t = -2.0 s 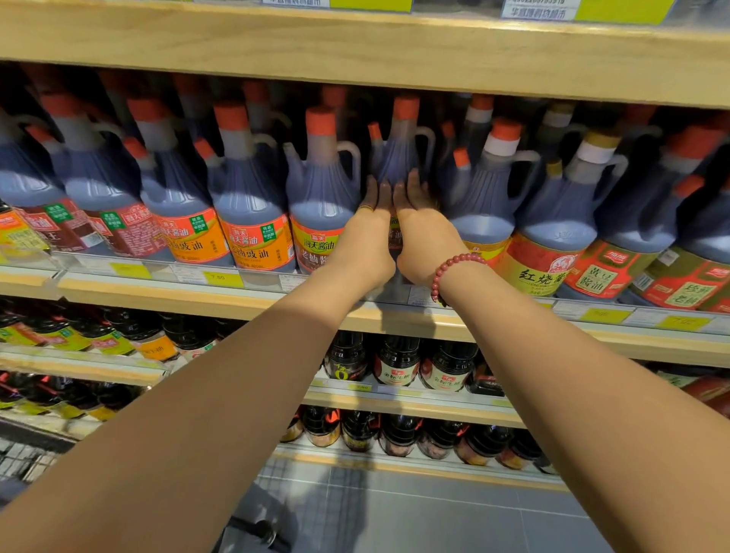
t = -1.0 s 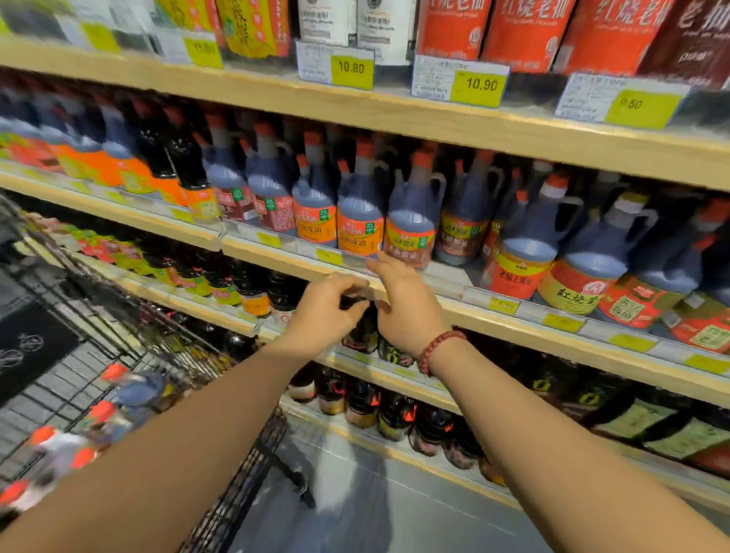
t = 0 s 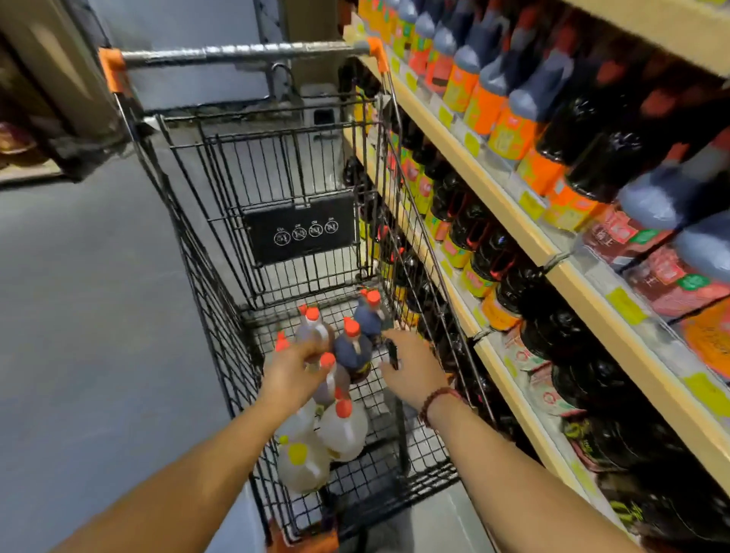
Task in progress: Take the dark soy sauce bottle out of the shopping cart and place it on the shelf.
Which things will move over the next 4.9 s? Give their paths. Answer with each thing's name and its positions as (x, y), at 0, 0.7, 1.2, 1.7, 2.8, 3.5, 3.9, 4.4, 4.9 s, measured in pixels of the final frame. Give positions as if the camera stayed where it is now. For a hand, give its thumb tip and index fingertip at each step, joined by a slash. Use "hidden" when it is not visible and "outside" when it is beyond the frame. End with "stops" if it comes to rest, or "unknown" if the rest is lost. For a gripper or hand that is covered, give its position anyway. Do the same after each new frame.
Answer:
dark soy sauce bottle with red cap: (352, 350) (349, 349) (370, 345) (453, 290) outside outside outside outside outside
left hand: (327, 363)/(331, 355) (332, 365)/(332, 353) (338, 353)/(337, 341) (444, 280)/(445, 273) outside outside outside outside outside
right hand: (381, 361)/(379, 331) (349, 348)/(357, 352) (379, 328)/(384, 338) (503, 242)/(504, 275) outside outside outside outside outside

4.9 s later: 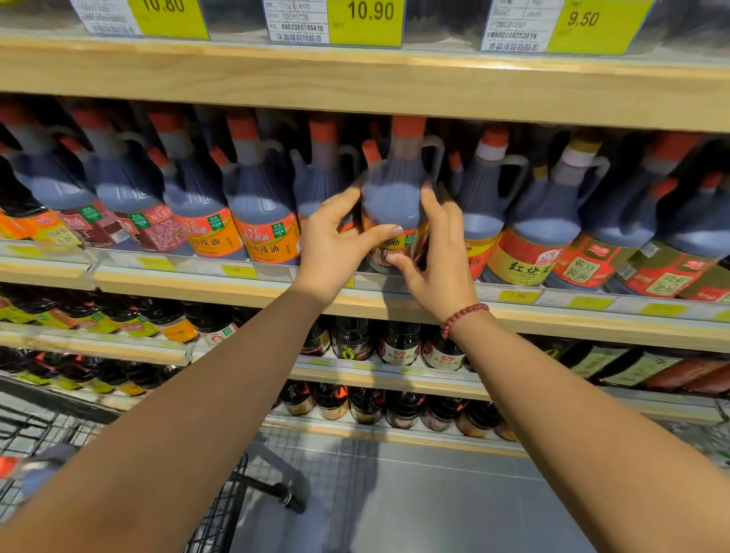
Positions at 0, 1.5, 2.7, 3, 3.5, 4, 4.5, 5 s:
dark soy sauce bottle with red cap: (396, 203) (399, 208) (400, 189) (397, 184) stops
left hand: (400, 227)/(379, 194) (386, 239)/(382, 201) (386, 221)/(392, 182) (380, 243)/(380, 206) (132, 348)/(128, 309) outside outside (14, 498)/(2, 491)
right hand: (393, 253)/(426, 188) (409, 263)/(411, 202) (406, 241)/(401, 173) (403, 250)/(390, 201) (216, 309)/(199, 279) outside outside (23, 481)/(34, 465)

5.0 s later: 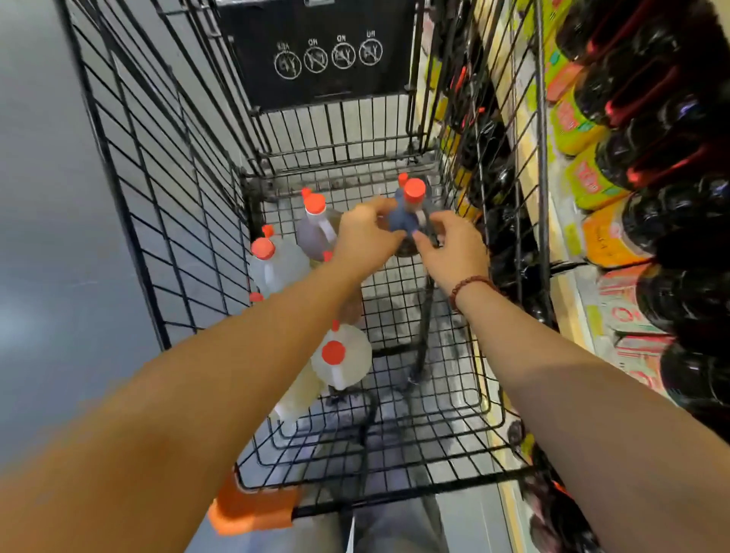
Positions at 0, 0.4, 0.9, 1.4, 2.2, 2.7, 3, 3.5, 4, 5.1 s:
dark soy sauce bottle with red cap: (409, 219) (407, 219) (418, 237) (622, 98) hidden hidden hidden hidden hidden hidden
left hand: (397, 236)/(396, 216) (396, 232)/(391, 211) (397, 252)/(383, 205) (557, 133)/(553, 52) unknown
right hand: (413, 233)/(425, 223) (417, 218)/(425, 223) (442, 214)/(443, 221) outside unknown

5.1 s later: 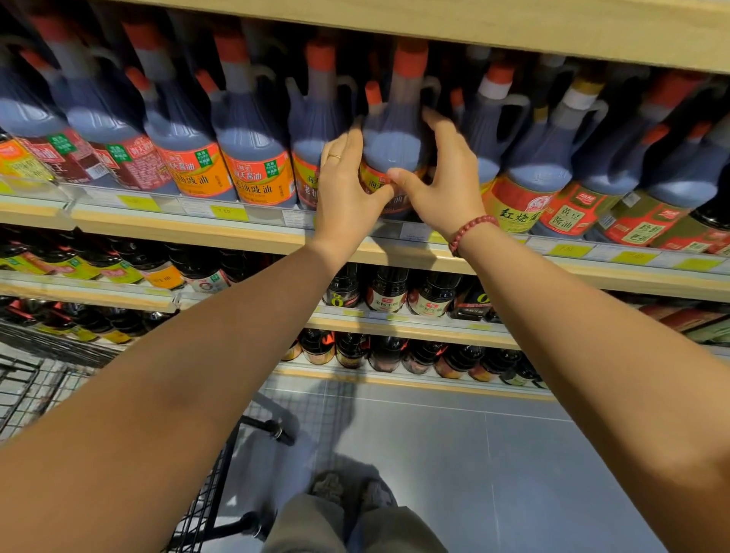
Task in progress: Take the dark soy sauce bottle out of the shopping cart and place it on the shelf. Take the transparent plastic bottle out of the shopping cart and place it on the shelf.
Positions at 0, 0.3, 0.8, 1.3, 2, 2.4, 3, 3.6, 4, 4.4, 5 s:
left hand: (391, 184)/(356, 137) (386, 193)/(355, 136) (368, 185)/(374, 132) (359, 177)/(377, 132) (382, 170)/(381, 122) (315, 149)/(305, 117) (309, 163)/(288, 101) (272, 195)/(261, 150) (76, 315)/(45, 273) outside outside
right hand: (390, 169)/(424, 115) (389, 174)/(417, 135) (397, 171)/(413, 112) (410, 169)/(405, 141) (410, 170)/(401, 128) (382, 175)/(379, 142) (323, 173)/(324, 128) (294, 186)/(294, 149) (145, 277)/(132, 236) outside (47, 552)/(37, 532)

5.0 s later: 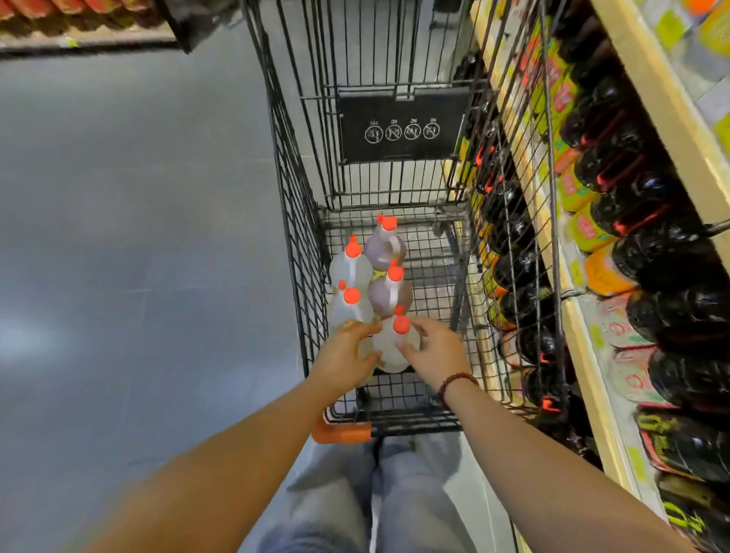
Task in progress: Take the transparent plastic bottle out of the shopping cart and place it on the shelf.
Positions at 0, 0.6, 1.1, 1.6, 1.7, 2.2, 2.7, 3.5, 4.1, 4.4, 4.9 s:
transparent plastic bottle with red cap and green label: (396, 343) (397, 344) (454, 282) (672, 369) outside hidden hidden hidden hidden hidden hidden
left hand: (381, 353)/(379, 327) (372, 349)/(374, 325) (427, 316)/(428, 275) (646, 471)/outside outside unknown
right hand: (395, 343)/(400, 322) (401, 339)/(402, 324) (494, 252)/(497, 234) outside unknown

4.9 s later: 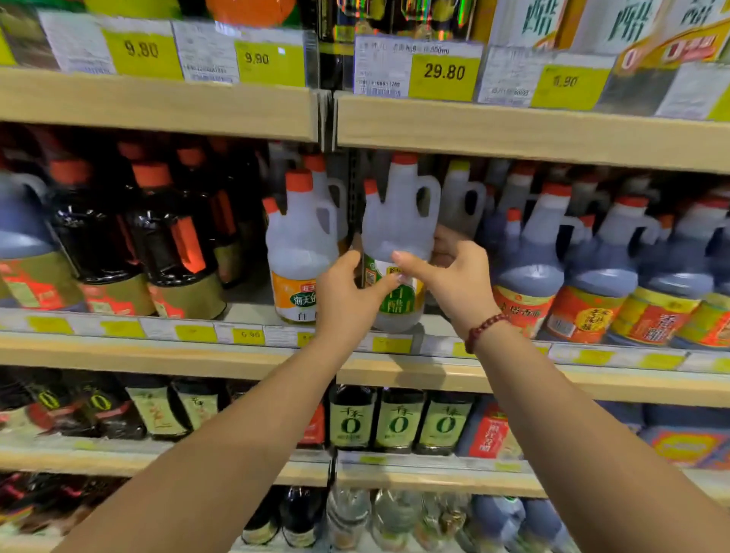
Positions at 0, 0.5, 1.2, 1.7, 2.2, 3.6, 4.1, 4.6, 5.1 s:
transparent plastic bottle with red cap and green label: (396, 251) (385, 246) (382, 230) (383, 223) (380, 221) hidden hidden hidden hidden
left hand: (403, 272)/(380, 277) (382, 294)/(363, 250) (383, 268)/(379, 216) (380, 268)/(374, 209) (386, 262)/(373, 213) unknown
right hand: (390, 252)/(408, 228) (377, 259)/(393, 238) (381, 252)/(391, 213) (385, 264)/(393, 208) (391, 267)/(391, 208) outside unknown

